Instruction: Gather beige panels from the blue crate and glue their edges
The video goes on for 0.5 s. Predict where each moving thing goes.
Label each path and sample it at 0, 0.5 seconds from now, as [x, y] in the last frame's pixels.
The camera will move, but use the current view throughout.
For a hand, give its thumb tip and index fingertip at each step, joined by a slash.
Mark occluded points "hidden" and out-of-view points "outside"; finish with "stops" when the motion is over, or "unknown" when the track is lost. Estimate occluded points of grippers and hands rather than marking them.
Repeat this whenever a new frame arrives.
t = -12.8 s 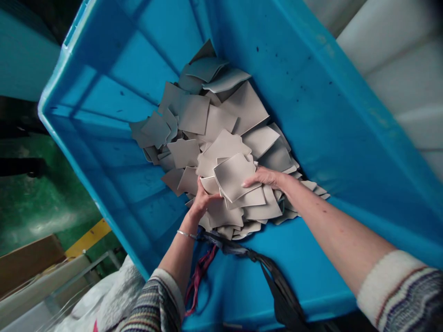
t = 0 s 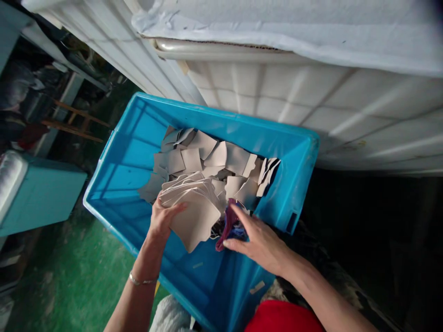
stack of beige panels: [193, 210] [239, 243]
pink and blue cord strap: [226, 226] [234, 180]
left hand: [187, 203]/[177, 190] [227, 224]/[220, 204]
right hand: [229, 245]/[233, 211] [241, 217]/[238, 196]

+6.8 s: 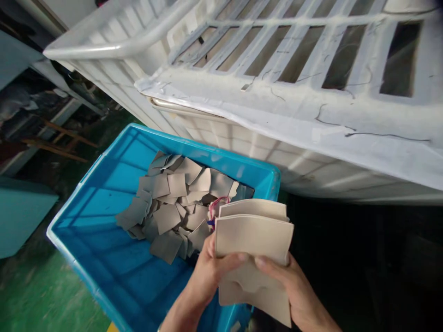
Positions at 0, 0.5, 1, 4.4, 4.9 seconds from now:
stack of beige panels: [253, 258] [312, 229] [302, 228] hidden hidden
pink and blue cord strap: [217, 209] [219, 208] hidden hidden [215, 259]
left hand: [239, 249]/[238, 235] [220, 210]/[213, 207] unknown
right hand: [261, 253]/[255, 237] [310, 224]/[310, 222] [301, 223]/[306, 218] unknown

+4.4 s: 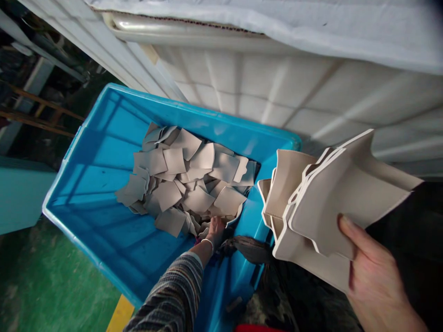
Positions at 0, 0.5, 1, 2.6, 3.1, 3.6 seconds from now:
stack of beige panels: hidden hidden [326, 208] hidden [294, 203] [303, 207]
small bunch of beige panels: hidden hidden [229, 206] hidden hidden [198, 209]
left hand: [227, 228]/[224, 223] [202, 223]/[201, 219] [223, 198]/[221, 195] unknown

